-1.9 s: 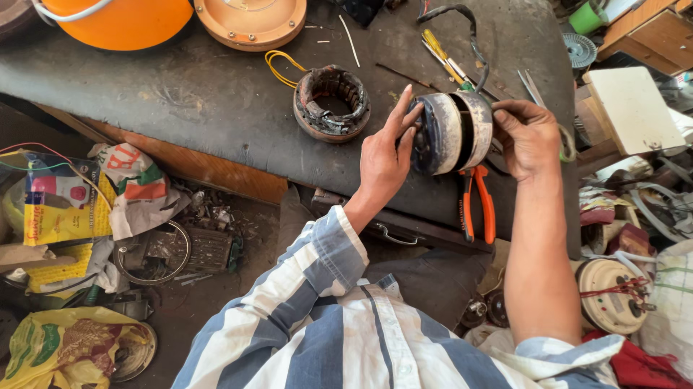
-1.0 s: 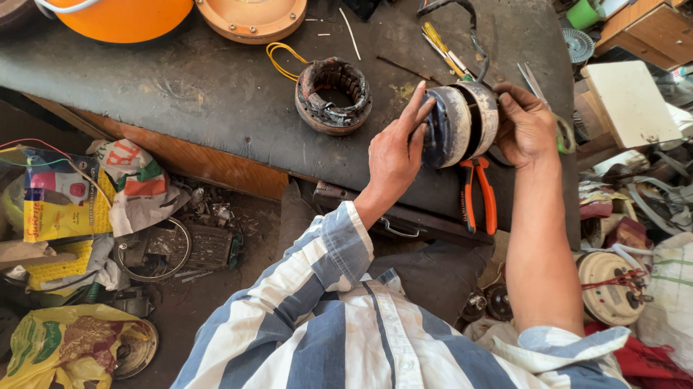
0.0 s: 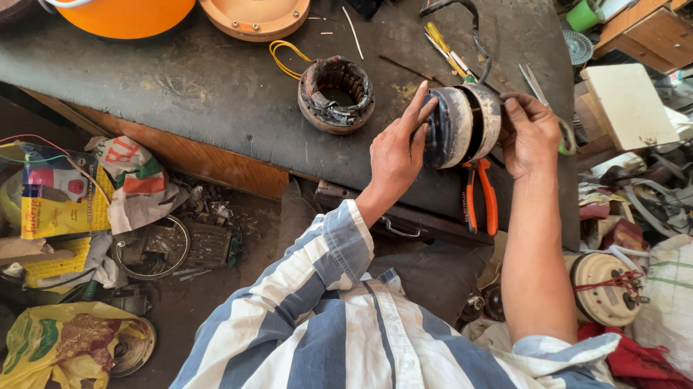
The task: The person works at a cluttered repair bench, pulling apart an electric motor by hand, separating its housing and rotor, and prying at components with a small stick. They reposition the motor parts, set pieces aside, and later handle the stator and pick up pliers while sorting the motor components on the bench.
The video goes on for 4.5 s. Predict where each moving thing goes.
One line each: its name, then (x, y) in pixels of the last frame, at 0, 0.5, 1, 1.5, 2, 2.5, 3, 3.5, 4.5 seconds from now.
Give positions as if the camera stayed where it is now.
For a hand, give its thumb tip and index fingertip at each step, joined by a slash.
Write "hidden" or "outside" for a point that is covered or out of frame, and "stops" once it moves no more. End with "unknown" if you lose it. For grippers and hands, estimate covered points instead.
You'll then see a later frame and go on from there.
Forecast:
left hand: (425, 124)/(420, 81) (423, 122)/(419, 78) (426, 106)/(412, 63) (433, 101)/(421, 51) (428, 108)/(412, 62) (433, 110)/(418, 69) (433, 107)/(414, 69) (426, 101)/(411, 61) (430, 93)/(416, 61)
right hand: (511, 100)/(508, 97) (508, 108)/(495, 102) (486, 115)/(492, 94) (487, 116)/(492, 95) (498, 106)/(497, 96) (496, 110)/(501, 96) stops

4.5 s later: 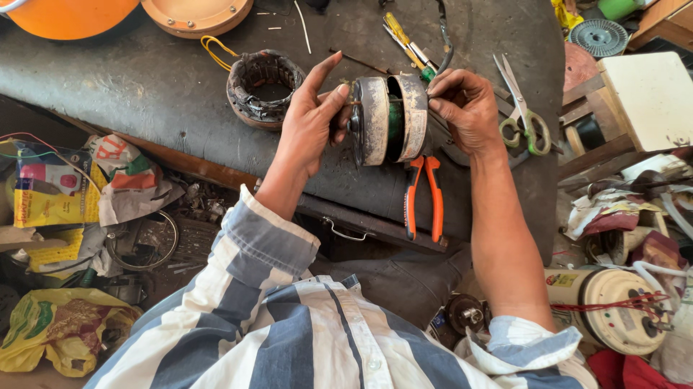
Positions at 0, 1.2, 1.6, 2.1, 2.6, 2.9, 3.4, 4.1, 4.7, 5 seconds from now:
left hand: (347, 85)/(340, 52) (343, 92)/(331, 58) (343, 92)/(331, 51) (345, 87)/(334, 50) (347, 90)/(330, 41) (343, 93)/(332, 39) (342, 98)/(331, 49) (344, 85)/(338, 30) (347, 105)/(361, 39) (349, 102)/(360, 46)

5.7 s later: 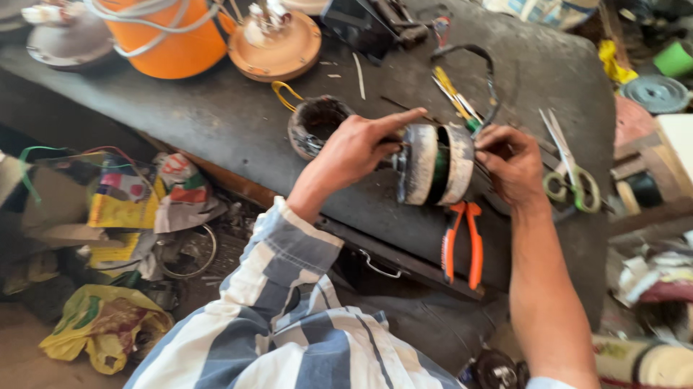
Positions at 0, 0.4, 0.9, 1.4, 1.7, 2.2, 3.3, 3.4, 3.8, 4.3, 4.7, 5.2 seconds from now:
grey electric motor with split housing: (435, 164) (436, 165) (423, 165) (430, 159) (428, 159) (415, 161) (420, 178) (420, 178) (420, 178) (420, 178) (429, 160) (405, 153)
left hand: (396, 150)/(423, 104) (393, 151)/(402, 103) (378, 171)/(378, 116) (362, 167)/(365, 126) (339, 159)/(360, 125) (297, 145)/(314, 105) (208, 208)/(222, 185) (210, 210)/(224, 187) (271, 194)/(281, 167) (460, 149)/(491, 119) (446, 133)/(467, 101) (413, 150)/(404, 98)
right hand: (477, 158)/(484, 147) (476, 159)/(483, 147) (410, 169)/(426, 130) (390, 164)/(387, 146) (393, 164)/(392, 152) (400, 158)/(393, 142) (320, 292)/(311, 283) (322, 293)/(313, 286) (329, 294)/(322, 287) (336, 292)/(337, 287) (348, 276)/(348, 264) (414, 191)/(417, 181)

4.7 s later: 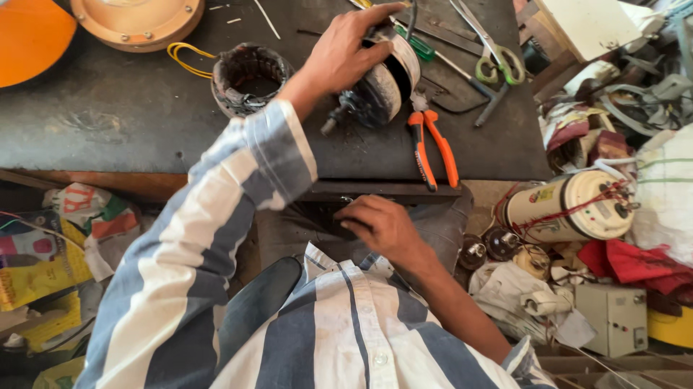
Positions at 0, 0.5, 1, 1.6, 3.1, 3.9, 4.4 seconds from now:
grey electric motor with split housing: (381, 81) (361, 79) (376, 62) (377, 60) (376, 58) (368, 71) (364, 75)
left hand: (387, 47)/(397, 4) (364, 75)/(338, 18) (372, 82)/(356, 4) (375, 80)/(369, 4) (373, 84)/(373, 3) (364, 105)/(362, 28) (360, 112)/(356, 40)
right hand: (346, 225)/(341, 215) (378, 118)/(378, 106) (418, 88)/(418, 79) (411, 74)/(420, 65) (406, 64)/(413, 74) (399, 83)/(400, 105) (399, 84)/(392, 120)

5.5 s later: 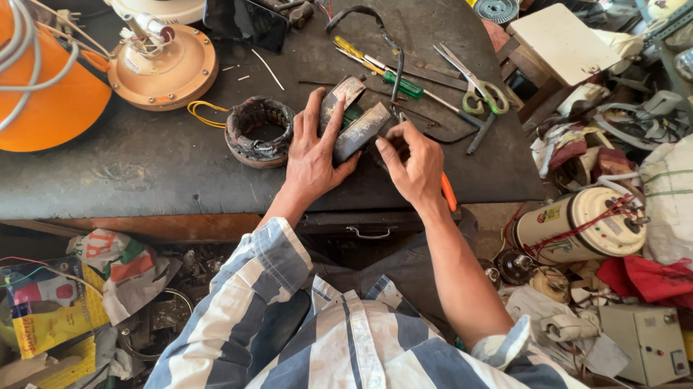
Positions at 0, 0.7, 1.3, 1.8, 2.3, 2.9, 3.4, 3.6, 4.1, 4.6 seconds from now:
grey electric motor with split housing: (356, 121) (357, 122) (363, 134) (358, 135) (351, 139) (360, 142) (376, 151) (383, 155) (392, 150) (406, 155)
orange-handled pliers: (445, 186) (419, 158) (467, 117) (477, 114) (469, 115) stops
thin rusty stick-like bolt: hidden hidden hidden hidden (358, 66) (389, 87) (431, 111) (448, 134) (451, 118) (463, 133)
left hand: (353, 157)/(341, 96) (373, 151)/(333, 89) (371, 175)/(340, 114) (359, 189)/(332, 120) (356, 198)/(340, 144) (379, 199)/(321, 112) (377, 210)/(329, 108) (389, 212)/(329, 119) (401, 190)/(332, 111) (417, 199)/(353, 121)
right hand: (380, 136)/(388, 144) (417, 199)/(430, 163) (465, 143)/(472, 116) (420, 109)/(418, 99) (382, 92)/(359, 92) (392, 139)/(382, 110) (417, 165)/(417, 138) (428, 173)/(429, 152) (438, 155)/(439, 143) (458, 157)/(454, 158)

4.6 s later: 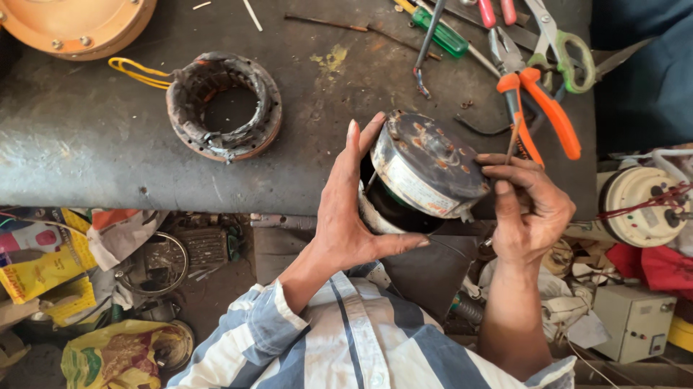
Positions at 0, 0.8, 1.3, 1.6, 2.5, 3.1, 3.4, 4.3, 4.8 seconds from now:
grey electric motor with split housing: (422, 173) (456, 195) (449, 203) (398, 170) (380, 188) (399, 201) (421, 207) (428, 196) (466, 194)
thin rusty stick-like bolt: (512, 143) (520, 115) (545, 116) (474, 77) (448, 158) (480, 183) (498, 197) (500, 147) (524, 147)
left hand: (425, 241)/(347, 128) (446, 264)/(430, 123) (432, 265)/(408, 110) (397, 226)/(362, 69) (364, 255)/(343, 103) (386, 258)/(378, 111) (400, 257)/(404, 115) (421, 246)/(365, 116) (459, 264)/(414, 133)
right hand: (496, 180)/(489, 175) (484, 258)/(500, 135) (475, 268)/(514, 136) (430, 231)/(459, 104) (496, 176)/(488, 158) (524, 201)/(518, 185) (535, 221)/(529, 204) (539, 151)/(558, 126) (524, 159)/(538, 126)

